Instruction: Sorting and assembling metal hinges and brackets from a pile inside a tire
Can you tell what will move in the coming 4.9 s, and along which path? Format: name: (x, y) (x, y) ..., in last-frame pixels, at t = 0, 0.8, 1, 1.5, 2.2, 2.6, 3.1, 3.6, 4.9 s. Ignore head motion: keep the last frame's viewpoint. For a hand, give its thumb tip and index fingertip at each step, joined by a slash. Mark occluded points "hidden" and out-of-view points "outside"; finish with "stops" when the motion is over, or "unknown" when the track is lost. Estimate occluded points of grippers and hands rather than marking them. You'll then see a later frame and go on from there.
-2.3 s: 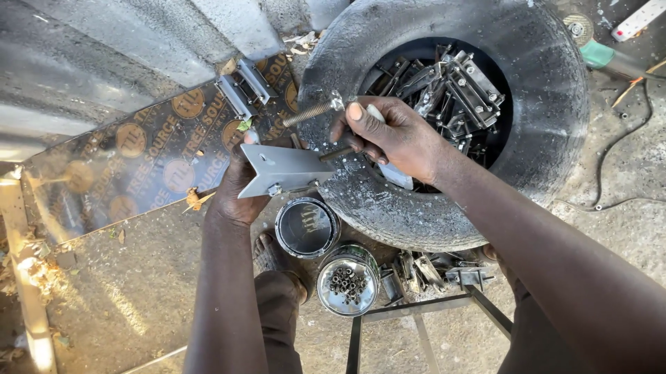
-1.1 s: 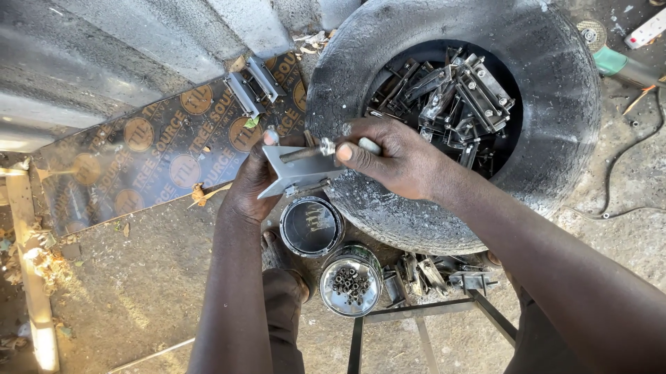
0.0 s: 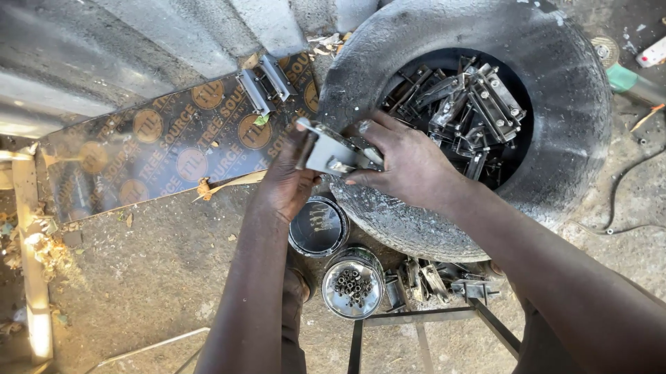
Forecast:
grey painted angle bracket: (331, 152) (281, 146) (269, 131) (257, 104) (263, 75) (258, 79) stops
grey paintbrush: (373, 157) (304, 146) (308, 156) (297, 128) (299, 110) (323, 134) (410, 147) (490, 158) hidden
left hand: (300, 128)/(327, 137) (291, 144)/(290, 153) (282, 151)/(270, 157) (244, 136)/(234, 144) (251, 143)/(235, 152) (278, 155)/(260, 152) (316, 177)/(299, 183) (355, 177)/(338, 181) (393, 173)/(369, 166)
right hand: (342, 182)/(351, 135) (316, 164)/(332, 177) (281, 140)/(296, 146) (262, 109)/(270, 109) (265, 85)/(275, 82) (287, 105)/(290, 107) (438, 190)/(443, 186) (429, 170)/(428, 161) (420, 298)/(438, 279)

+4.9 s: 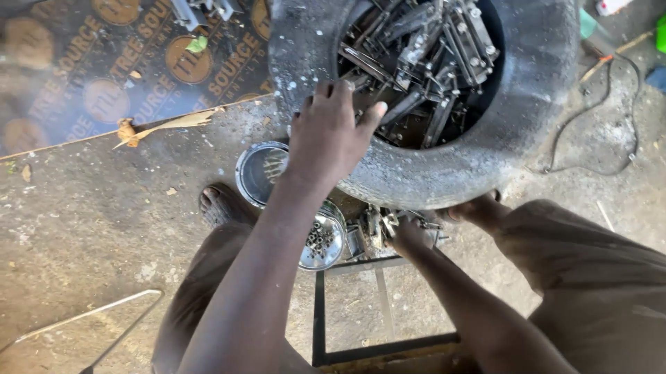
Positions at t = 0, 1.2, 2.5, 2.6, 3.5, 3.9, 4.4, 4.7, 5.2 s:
grey paintbrush: hidden (430, 149) (396, 109) (396, 108) (389, 107) (415, 97) (448, 111) (445, 135) (441, 126)
narrow metal bar with two threaded bolts: hidden (392, 102) (386, 74) (381, 77) (378, 80) (400, 82) (439, 54) (421, 93) (422, 69)
bare steel angle bracket with bolts: hidden (377, 105) (356, 88) (354, 84) (362, 82) (378, 65) (364, 73) (378, 70) (386, 64)
left hand: (381, 105)/(350, 98) (399, 91)/(388, 102) (357, 88)/(352, 86) (361, 95)/(354, 87) (358, 95)/(349, 82) (378, 77)/(373, 74) (346, 66)/(358, 64) (366, 61)/(380, 60) (374, 76)/(361, 83)
right hand: (385, 244)/(401, 225) (389, 119)/(394, 120) (353, 123)/(371, 117) (352, 127)/(371, 128) (351, 118)/(368, 123) (377, 103)/(390, 109) (416, 61)/(413, 62) (392, 106)/(402, 106) (402, 74)/(413, 93)

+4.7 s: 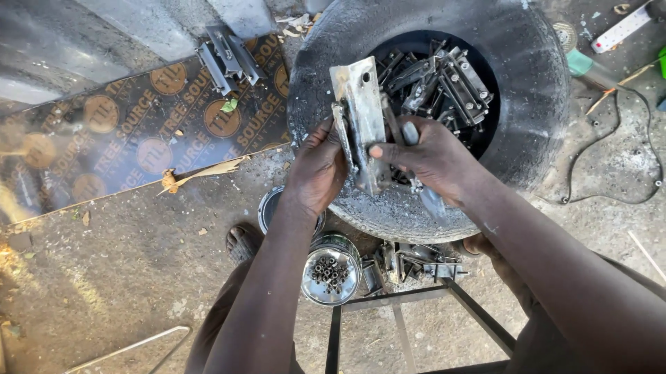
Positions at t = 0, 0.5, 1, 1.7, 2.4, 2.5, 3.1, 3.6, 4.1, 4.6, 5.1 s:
grey paintbrush: (424, 175) (420, 167) (439, 152) (439, 155) (427, 158) (424, 160) (426, 158) (414, 183) (405, 178) (400, 157) (463, 112)
narrow metal bar with two threaded bolts: (400, 140) (399, 121) (409, 110) (409, 116) (400, 115) (401, 112) (409, 108) (381, 134) (388, 123) (369, 138) (429, 79)
bare steel angle bracket with bolts: (361, 125) (369, 119) (356, 113) (380, 143) (387, 162) (383, 158) (363, 127) (349, 120) (364, 107) (355, 119) (358, 132)
left hand: (349, 119)/(362, 117) (359, 130)/(352, 134) (340, 122)/(341, 127) (374, 160)/(364, 139) (388, 160)/(379, 162) (383, 158)/(373, 156) (350, 132)/(357, 144) (312, 117)/(336, 134) (348, 116)/(339, 121) (370, 125)/(373, 132) (349, 155)/(357, 164)
right hand: (375, 153)/(385, 151) (383, 126)/(394, 140) (403, 114)/(410, 113) (391, 129)/(403, 116) (376, 127)/(390, 115) (380, 123)/(390, 115) (390, 108)/(400, 103) (368, 143)/(374, 136) (373, 140)/(386, 130) (370, 154)/(361, 141) (427, 100)/(424, 89)

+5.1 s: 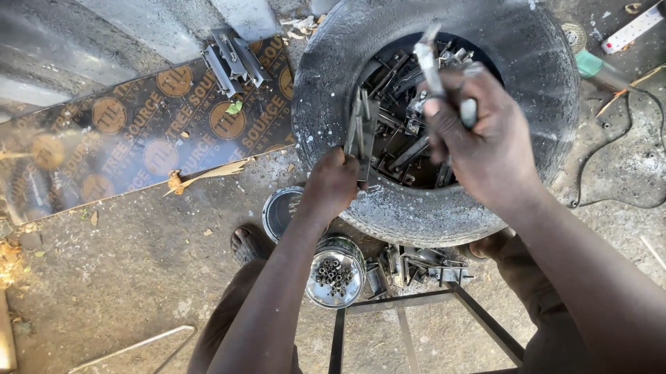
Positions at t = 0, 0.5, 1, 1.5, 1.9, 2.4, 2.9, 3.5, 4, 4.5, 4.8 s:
grey paintbrush: (468, 116) (465, 147) (445, 163) (426, 169) (430, 159) (393, 150) (410, 151) (435, 175) (453, 180) (460, 170) (382, 148)
narrow metal bar with two threaded bolts: (433, 83) (403, 108) (377, 135) (371, 142) (408, 96) (373, 129) (386, 137) (415, 121) (374, 127) (378, 112) (362, 131)
bare steel angle bracket with bolts: (362, 135) (370, 112) (377, 114) (383, 111) (369, 89) (338, 132) (357, 157) (316, 150) (333, 149) (322, 150) (349, 143)
left hand: (353, 159)/(361, 167) (357, 160)/(353, 148) (357, 163)/(355, 158) (361, 155)/(365, 154) (354, 134)/(362, 146) (360, 116)/(317, 93) (348, 114)/(343, 124) (250, 105)/(271, 129) (279, 117)/(286, 126) (283, 119)/(261, 118) (323, 114)/(303, 113)
right hand: (431, 104)/(429, 93) (408, 131)/(402, 111) (384, 160)/(381, 154) (375, 165)/(376, 145) (416, 91)/(415, 91) (350, 161)/(364, 157) (375, 166)/(382, 160) (403, 125)/(387, 112) (402, 168)/(400, 161) (401, 149)/(394, 140) (347, 171)/(359, 134)

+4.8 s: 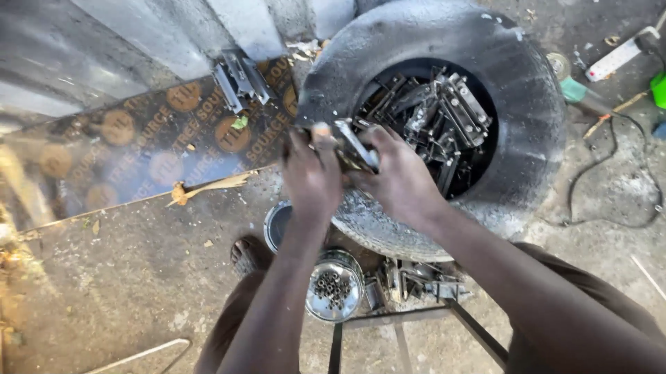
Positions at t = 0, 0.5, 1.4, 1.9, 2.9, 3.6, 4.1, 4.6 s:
grey paintbrush: (377, 162) (381, 177) (403, 212) (385, 208) (438, 176) (492, 155) (444, 173) (418, 190)
narrow metal bar with two threaded bolts: (358, 146) (363, 149) (382, 160) (386, 147) (428, 106) (417, 101) (361, 144) (381, 128)
bare steel angle bracket with bolts: (346, 158) (351, 167) (347, 140) (359, 119) (334, 161) (347, 176) (338, 183) (336, 165)
left hand: (321, 130)/(302, 130) (335, 117)/(337, 131) (380, 161)/(366, 168) (349, 141)/(320, 106) (323, 136)/(345, 151) (339, 162)/(339, 166) (338, 168)/(345, 188) (328, 161)/(329, 179)
right hand: (344, 184)/(355, 149) (360, 191)/(364, 180) (368, 138)/(363, 163) (382, 134)/(368, 155) (421, 111)/(411, 86) (432, 129)/(431, 130) (382, 169)/(372, 163) (367, 163)/(371, 159)

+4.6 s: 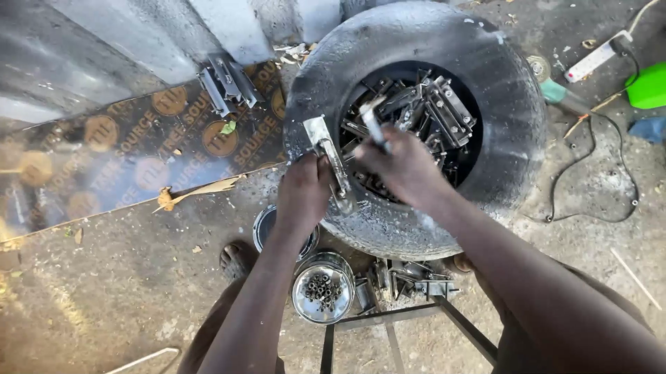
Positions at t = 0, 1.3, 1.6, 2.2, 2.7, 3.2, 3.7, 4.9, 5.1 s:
grey paintbrush: (411, 187) (425, 186) (421, 191) (397, 208) (393, 198) (409, 186) (406, 194) stops
narrow metal bar with two threaded bolts: (375, 127) (352, 151) (348, 135) (364, 143) (380, 132) (395, 123) (385, 127) (372, 131) (372, 126)
bare steel angle bracket with bolts: (330, 164) (337, 177) (339, 164) (348, 157) (346, 132) (361, 119) (351, 125) (353, 177) (356, 177)
left hand: (322, 160)/(323, 178) (334, 172)/(334, 173) (339, 170)/(336, 178) (346, 167)/(345, 171) (352, 168)/(321, 150) (359, 178)/(345, 159) (366, 178)/(348, 151) (355, 156)/(342, 141) (351, 152)/(343, 143)
right hand: (360, 161)/(365, 158) (365, 178)/(362, 170) (359, 181)/(354, 170) (338, 186)/(350, 175) (357, 159)/(365, 147) (369, 148)/(377, 135) (360, 157)/(368, 148) (358, 172)/(356, 162) (358, 174)/(357, 161)

